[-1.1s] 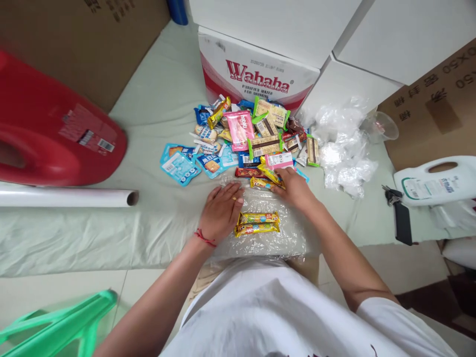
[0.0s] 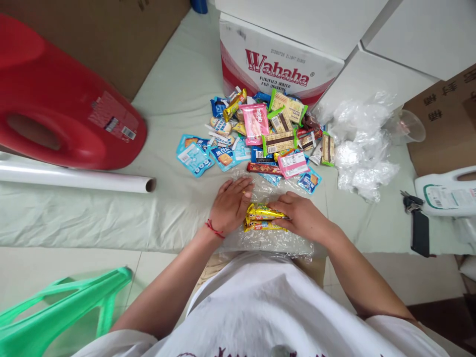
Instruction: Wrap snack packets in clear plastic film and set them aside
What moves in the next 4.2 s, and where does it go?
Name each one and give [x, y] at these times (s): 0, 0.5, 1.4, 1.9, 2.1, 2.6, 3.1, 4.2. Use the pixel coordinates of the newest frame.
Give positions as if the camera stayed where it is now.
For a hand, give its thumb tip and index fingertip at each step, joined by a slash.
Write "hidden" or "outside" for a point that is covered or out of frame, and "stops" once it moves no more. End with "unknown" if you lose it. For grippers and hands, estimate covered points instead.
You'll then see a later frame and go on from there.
yellow snack bar: hidden hidden hidden [275, 154] [293, 151] [257, 209] [267, 210] hidden
clear plastic film sheet: [274, 228] [274, 228] [274, 228] [274, 228] [274, 228] [274, 228] [272, 207] [260, 199]
right hand: [271, 221]/[266, 209] [267, 231]/[263, 211] [270, 156]/[283, 151] [284, 153]/[281, 150] [293, 155]/[290, 145] [264, 215]/[263, 207] [279, 174]/[275, 172] [264, 178]/[263, 180]

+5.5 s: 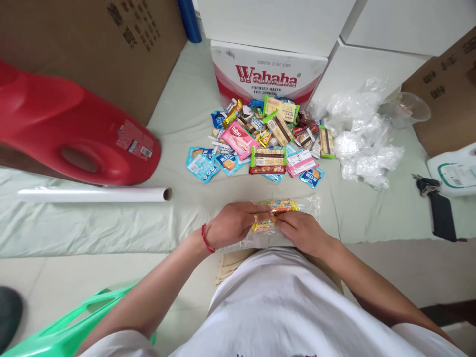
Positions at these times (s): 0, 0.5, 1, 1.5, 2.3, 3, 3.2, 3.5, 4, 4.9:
bundle of yellow snack bars: [274, 213] [275, 214] [267, 216] [266, 217] [263, 211] [267, 207] [269, 209] [275, 213] [276, 218] [279, 211]
clear plastic film sheet: [280, 213] [280, 219] [273, 220] [266, 219] [261, 211] [269, 205] [270, 208] [283, 214] [283, 219] [294, 212]
left hand: [255, 219]/[280, 221] [252, 229]/[268, 228] [247, 229]/[263, 227] [244, 233]/[248, 234] [255, 215]/[239, 193] [268, 210]/[271, 214] [268, 214]/[270, 207] [267, 217]/[272, 203] [268, 214]/[267, 208] [271, 208]/[269, 201]
right hand: [280, 226]/[272, 227] [287, 243]/[283, 240] [275, 213]/[272, 212] [275, 209]/[276, 213] [273, 208]/[275, 213] [273, 206]/[276, 211] [274, 207]/[275, 209] [292, 191]/[288, 190] [263, 200]/[258, 204] [319, 214]/[322, 219]

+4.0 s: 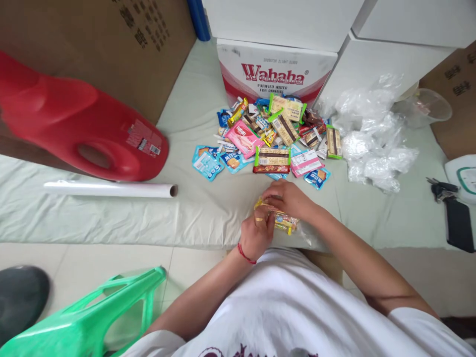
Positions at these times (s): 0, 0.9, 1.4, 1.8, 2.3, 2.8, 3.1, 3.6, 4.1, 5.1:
bundle of yellow snack bars: [278, 218] [280, 212] [280, 212] [280, 212] [277, 206] [281, 207] [281, 208] [285, 208] [303, 201] [398, 133]
clear plastic film sheet: [284, 220] [295, 213] [290, 215] [290, 213] [279, 205] [284, 207] [284, 207] [285, 208] [303, 201] [398, 133]
left hand: [270, 214]/[270, 208] [273, 208]/[271, 201] [273, 207]/[272, 200] [274, 207]/[272, 200] [272, 212]/[276, 200] [269, 221]/[277, 205] [281, 236]/[286, 207] [282, 217]/[287, 198] [293, 191]/[305, 189] unknown
right hand: [265, 200]/[260, 203] [323, 216]/[325, 221] [307, 218]/[306, 220] [308, 211]/[318, 218] [276, 213]/[271, 206] [272, 238]/[267, 215] [289, 233]/[280, 213] [293, 218]/[284, 194] [315, 202]/[303, 187] unknown

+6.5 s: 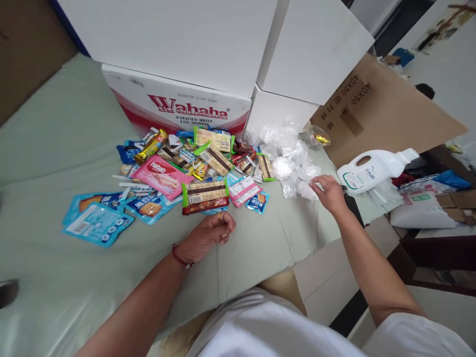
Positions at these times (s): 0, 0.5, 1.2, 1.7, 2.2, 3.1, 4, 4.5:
clear plastic film sheet: [306, 188] [238, 219] [241, 219] [245, 218] [231, 223] [238, 233] [240, 226] [242, 246]
left hand: [233, 231]/[228, 232] [242, 229]/[235, 221] [235, 223]/[230, 226] [218, 215]/[216, 215] [224, 218]/[221, 222] unknown
right hand: [310, 184]/[310, 185] [241, 225]/[240, 226] [249, 213]/[252, 218] [268, 217]/[270, 221] [228, 239]/[233, 223] [257, 211]/[259, 216] [256, 221]/[254, 224] [284, 221]/[285, 225]

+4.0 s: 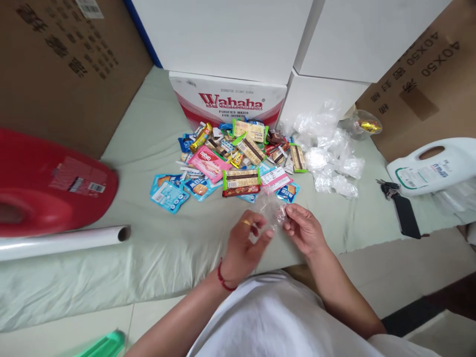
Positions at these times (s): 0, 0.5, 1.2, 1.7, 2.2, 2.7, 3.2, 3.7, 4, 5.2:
clear plastic film sheet: [271, 211] [272, 227] [271, 221] [274, 223] [272, 221] [273, 222] [260, 225] [250, 222] [264, 213] [273, 226]
left hand: [271, 227]/[264, 227] [232, 210]/[227, 216] [241, 204]/[235, 209] [239, 199]/[233, 207] [228, 233]/[221, 226] [242, 246]/[234, 226] [227, 238]/[218, 225] [205, 210]/[197, 204] [235, 239]/[252, 219] [229, 252]/[233, 252]
right hand: [286, 209]/[284, 212] [315, 213]/[315, 218] [283, 239]/[279, 234] [251, 243]/[249, 233] [253, 231]/[251, 234] [242, 255]/[241, 238] [281, 222]/[279, 225] [287, 216]/[292, 219] [281, 210]/[285, 214] [304, 196]/[309, 198]

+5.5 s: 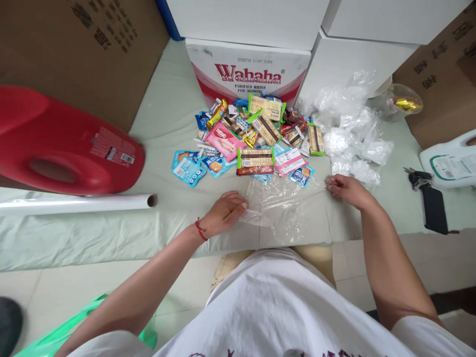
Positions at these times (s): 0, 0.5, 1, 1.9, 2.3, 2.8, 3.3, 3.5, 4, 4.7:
clear plastic film sheet: [283, 206] [280, 209] [293, 210] [291, 215] [280, 215] [273, 222] stops
pink and white snack packet: [289, 162] [289, 162] [289, 162] [289, 162] [289, 162] [289, 162] [290, 161] [285, 131] [210, 138] [265, 206]
pink Nabati wafer packet: [225, 142] [225, 142] [225, 142] [225, 142] [225, 142] [225, 142] [225, 142] [225, 142] [209, 146] [263, 211]
left hand: [249, 209]/[244, 220] [242, 201]/[245, 212] [250, 221]/[255, 208] [275, 205]/[275, 199] [255, 197]/[252, 181] [243, 233]/[251, 192] [240, 243]/[252, 200] [240, 245]/[253, 200] [241, 244]/[253, 200] [244, 238]/[250, 194]
right hand: [327, 188]/[326, 185] [305, 213]/[310, 201] [336, 246]/[342, 236] [240, 273]/[229, 253] [256, 287]/[244, 266] [311, 174]/[303, 167] [294, 173]/[288, 154] [278, 146]/[293, 138] [216, 155]/[222, 129] [265, 223]/[266, 195]

